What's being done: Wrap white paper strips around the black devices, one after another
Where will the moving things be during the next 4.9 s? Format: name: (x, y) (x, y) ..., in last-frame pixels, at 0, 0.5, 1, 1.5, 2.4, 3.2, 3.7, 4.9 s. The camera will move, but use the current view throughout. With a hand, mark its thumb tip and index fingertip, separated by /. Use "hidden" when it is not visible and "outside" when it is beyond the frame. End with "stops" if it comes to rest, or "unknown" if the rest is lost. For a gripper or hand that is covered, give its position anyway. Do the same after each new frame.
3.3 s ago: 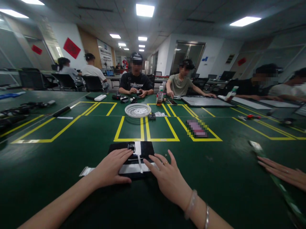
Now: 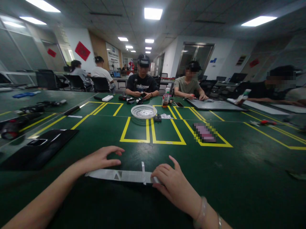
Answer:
flat black device: (42, 148) (42, 148) (47, 145) (129, 146) (139, 163) (139, 163) (138, 164) (41, 145)
white strip with tape tab: (130, 176) (129, 175) (129, 176) (123, 190) (134, 170) (132, 172) (133, 172) (50, 146)
left hand: (119, 159)/(122, 150) (71, 142)/(55, 144) (68, 142)/(50, 141) (128, 162)/(130, 143) (129, 169)/(125, 170) (128, 169)/(121, 166) (135, 188)/(141, 157) (78, 140)/(82, 145)
right hand: (156, 183)/(152, 180) (160, 180)/(150, 176) (160, 180)/(149, 176) (156, 190)/(149, 191) (164, 177)/(150, 172) (159, 181)/(152, 175) (160, 175)/(152, 165) (160, 178)/(151, 176)

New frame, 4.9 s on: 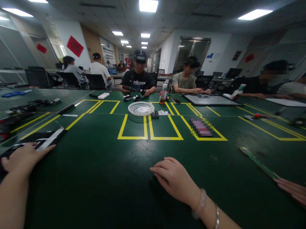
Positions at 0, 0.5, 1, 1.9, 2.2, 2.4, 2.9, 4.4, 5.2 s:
flat black device: (32, 146) (29, 150) (29, 150) (29, 150) (29, 150) hidden hidden (134, 156) (134, 156)
white strip with tape tab: (43, 146) (46, 145) (66, 155) (123, 183) (120, 185) (118, 187) (120, 187) (128, 167) (129, 165)
left hand: (72, 139)/(78, 144) (56, 145)/(32, 149) unknown
right hand: (158, 173)/(149, 171) (158, 175)/(149, 173) (158, 174)/(149, 172) (155, 182)/(150, 179) (153, 185)/(147, 181) (152, 188)/(146, 185) (153, 187)/(147, 185) (159, 170)/(149, 166) (158, 173)/(148, 164)

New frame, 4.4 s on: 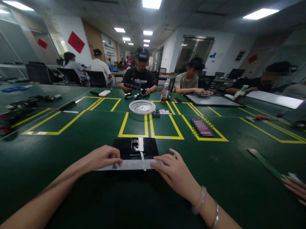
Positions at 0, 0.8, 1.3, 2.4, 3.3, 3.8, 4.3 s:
flat black device: (135, 154) (135, 154) (136, 155) hidden (33, 144) stops
white strip with tape tab: (129, 165) (130, 163) (130, 163) hidden hidden (93, 130) (138, 164)
left hand: (122, 161)/(118, 164) (123, 161)/(123, 157) (134, 175)/(139, 151) unknown
right hand: (160, 169)/(150, 165) (158, 172)/(148, 162) (164, 166)/(151, 154) (160, 172)/(153, 170) (159, 173)/(153, 173) (158, 170)/(150, 167) (157, 169)/(153, 166)

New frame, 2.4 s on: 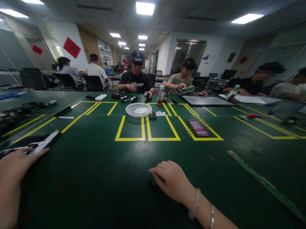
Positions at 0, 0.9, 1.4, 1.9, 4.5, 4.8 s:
flat black device: hidden (24, 153) (24, 153) (24, 153) (59, 136) (125, 145)
white strip with tape tab: hidden hidden (89, 135) (134, 168) (111, 193) (111, 205)
right hand: (156, 174)/(150, 173) (155, 176)/(149, 175) (154, 173)/(146, 170) (153, 172)/(148, 169) (152, 196)/(143, 190) (155, 200)/(146, 194)

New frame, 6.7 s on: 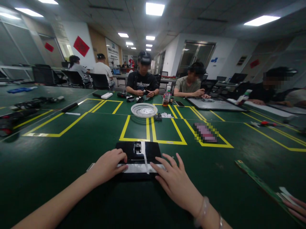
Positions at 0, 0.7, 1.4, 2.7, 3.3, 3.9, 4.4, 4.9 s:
flat black device: (138, 160) (138, 160) (131, 149) (38, 143) (35, 148) stops
white strip with tape tab: (131, 169) (132, 170) (123, 156) (48, 144) (99, 137) (135, 173) (126, 183) (125, 183)
left hand: (125, 166)/(125, 163) (135, 184)/(139, 154) (126, 163)/(129, 145) (61, 141)/(43, 144) (87, 137)/(84, 133) (130, 180)/(136, 169) (74, 140)/(67, 146) (64, 141)/(47, 143)
right hand: (160, 176)/(151, 165) (155, 183)/(148, 166) (164, 173)/(157, 159) (163, 180)/(155, 167) (162, 179)/(154, 166) (161, 181)/(156, 172) (160, 187)/(152, 182) (160, 188)/(152, 183)

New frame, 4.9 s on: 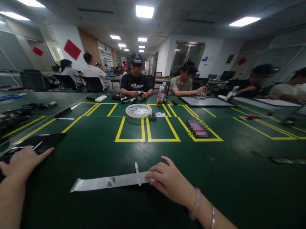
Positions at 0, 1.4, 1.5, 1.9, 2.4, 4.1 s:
flat black device: (28, 154) (133, 163) stops
white strip with tape tab: (120, 181) (128, 174) (128, 173) (127, 172) (128, 171) hidden
left hand: (57, 146)/(40, 149) (123, 168)/(121, 168) (122, 169)/(120, 168) (123, 167)/(122, 165) (131, 187)/(136, 157) unknown
right hand: (153, 182)/(145, 178) (154, 177)/(147, 171) (155, 174)/(147, 169) (153, 179)/(145, 172) (152, 174)/(145, 163) (155, 175)/(148, 168)

